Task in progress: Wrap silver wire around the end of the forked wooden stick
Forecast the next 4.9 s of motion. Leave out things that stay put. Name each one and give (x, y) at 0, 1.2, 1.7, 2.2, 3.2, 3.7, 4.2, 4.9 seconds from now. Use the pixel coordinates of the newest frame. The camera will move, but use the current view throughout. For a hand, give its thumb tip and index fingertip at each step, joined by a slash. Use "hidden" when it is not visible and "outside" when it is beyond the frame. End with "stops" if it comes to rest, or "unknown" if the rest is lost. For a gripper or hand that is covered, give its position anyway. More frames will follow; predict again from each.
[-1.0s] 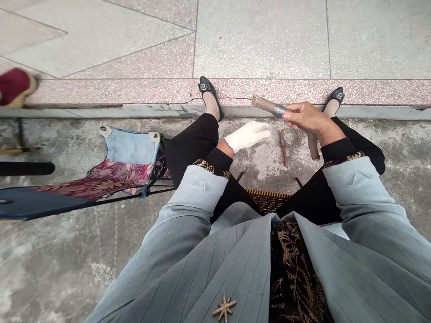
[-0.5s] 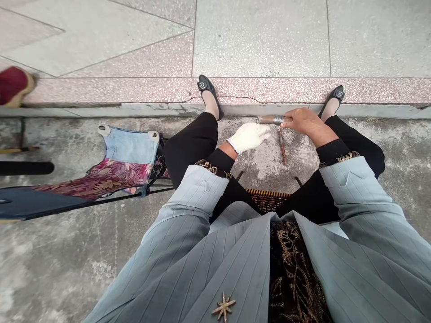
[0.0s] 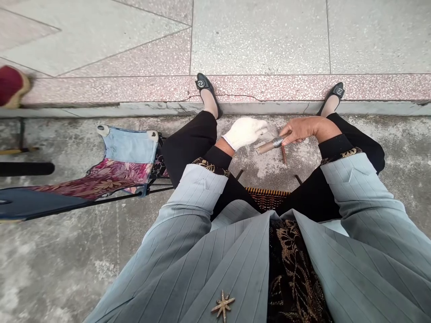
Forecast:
forked wooden stick: (286, 138) (288, 129) (289, 109) (288, 121) (303, 97) (290, 122) (289, 118) (293, 127)
coil of silver wire: (264, 129) (265, 132) (271, 130) hidden (260, 119) (269, 132) (265, 126) (270, 134)
right hand: (281, 147)/(282, 147) (284, 134)/(284, 131) (280, 112)/(278, 117) (282, 127)/(285, 123) (301, 85)/(296, 97) (284, 128)/(286, 125) (283, 123)/(284, 124) (290, 133)/(295, 130)

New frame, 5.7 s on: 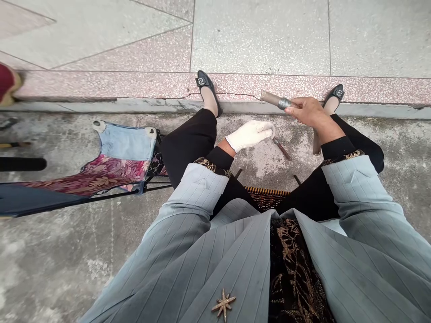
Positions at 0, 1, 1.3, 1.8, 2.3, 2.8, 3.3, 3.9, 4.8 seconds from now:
forked wooden stick: (293, 108) (287, 113) (289, 112) (292, 143) (292, 106) (289, 146) (298, 101) (288, 142) (291, 120)
left hand: (272, 133)/(272, 139) (270, 128)/(271, 133) (268, 132)/(267, 135) (266, 130)/(267, 132) (273, 133)/(271, 140) (269, 136)/(268, 141) (275, 134)/(274, 141) (268, 134)/(269, 137) (273, 136)/(271, 142)
right hand: (281, 108)/(285, 110) (276, 112)/(286, 121) (281, 115)/(287, 118) (289, 150)/(292, 149) (281, 103)/(284, 111) (288, 152)/(290, 152) (287, 97)/(289, 108) (284, 149)/(285, 148) (288, 124)/(290, 123)

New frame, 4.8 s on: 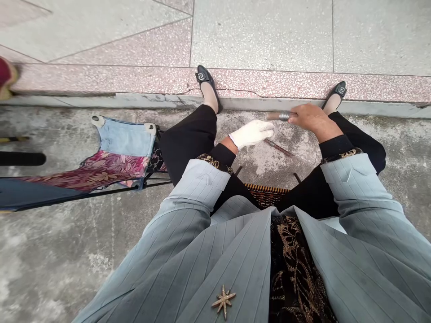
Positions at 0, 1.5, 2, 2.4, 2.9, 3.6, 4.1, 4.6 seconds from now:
forked wooden stick: (292, 118) (287, 130) (289, 116) (287, 135) (294, 103) (290, 130) (292, 135) (297, 99)
coil of silver wire: (271, 130) (268, 122) (270, 130) (266, 124) (268, 126) (273, 128) stops
left hand: (273, 133)/(272, 139) (270, 126)/(270, 130) (271, 134)/(269, 140) (269, 128)/(268, 132) (273, 127)/(270, 134) (272, 131)/(271, 130) (278, 133)/(279, 135) (279, 127)/(277, 136)
right hand: (289, 121)/(291, 120) (284, 137)/(277, 135) (285, 121)/(286, 118) (285, 142)/(280, 142) (283, 98)/(284, 107) (287, 134)/(289, 135) (288, 141)/(283, 140) (289, 92)/(287, 101)

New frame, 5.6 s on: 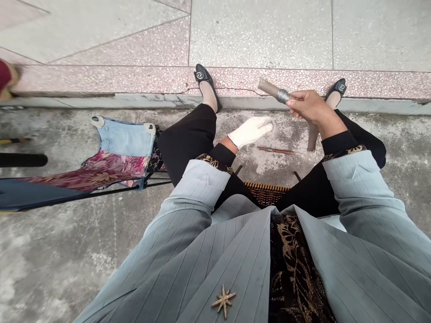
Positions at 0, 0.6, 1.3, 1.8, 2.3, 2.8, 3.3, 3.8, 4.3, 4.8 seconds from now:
forked wooden stick: (291, 102) (294, 110) (289, 122) (293, 105) (287, 120) (282, 135) (288, 110) (285, 135) (284, 139) (288, 105)
coil of silver wire: (271, 125) (271, 128) (271, 132) (266, 120) (271, 132) (267, 125) (271, 131) (272, 137) (272, 131) (271, 129)
right hand: (281, 101)/(283, 106) (286, 117)/(282, 119) (285, 127)/(287, 125) (285, 107)/(285, 113) (283, 123)/(286, 123) (280, 144)/(277, 144) (280, 116)/(284, 119) (283, 139)/(286, 139) (282, 146)/(285, 146) (277, 104)/(280, 109)

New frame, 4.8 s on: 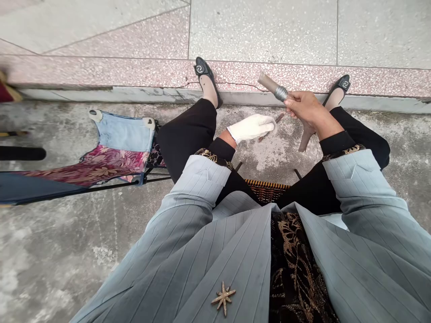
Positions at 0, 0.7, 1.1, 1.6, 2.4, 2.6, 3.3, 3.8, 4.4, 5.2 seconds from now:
forked wooden stick: (290, 101) (287, 117) (288, 110) (289, 113) (289, 120) (286, 139) (292, 112) (293, 109) (286, 131) (291, 111)
coil of silver wire: (273, 126) (266, 124) (272, 125) (272, 127) (271, 129) (272, 130) (272, 127) (268, 118) (269, 127) (270, 126)
left hand: (277, 127)/(274, 135) (273, 119)/(267, 127) (274, 129)/(271, 136) unknown
right hand: (279, 101)/(281, 105) (280, 123)/(280, 127) (284, 113)/(286, 115) (281, 120)/(284, 124) (286, 125)/(289, 125) (286, 144)/(289, 145) (290, 116)/(291, 117) (289, 116)/(284, 117) (283, 137)/(281, 135) unknown

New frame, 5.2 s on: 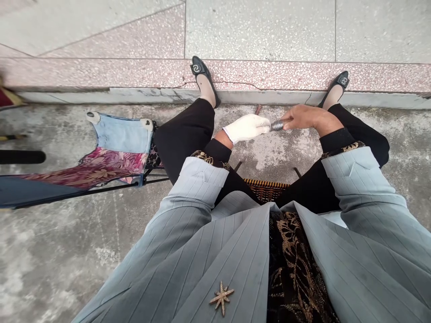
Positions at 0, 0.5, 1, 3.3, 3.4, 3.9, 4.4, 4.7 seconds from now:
forked wooden stick: (289, 109) (294, 91) (285, 121) hidden (289, 109) (279, 128) (285, 116) (285, 118)
coil of silver wire: (268, 125) (269, 121) (269, 124) (266, 119) (264, 116) (261, 135) (260, 126) (262, 134)
left hand: (268, 130)/(265, 135) (277, 121)/(269, 130) (269, 129)/(267, 134) (267, 122)/(266, 127) (267, 116)/(265, 123) (262, 140)/(259, 142) (266, 129)/(263, 135) (266, 135)/(262, 142)

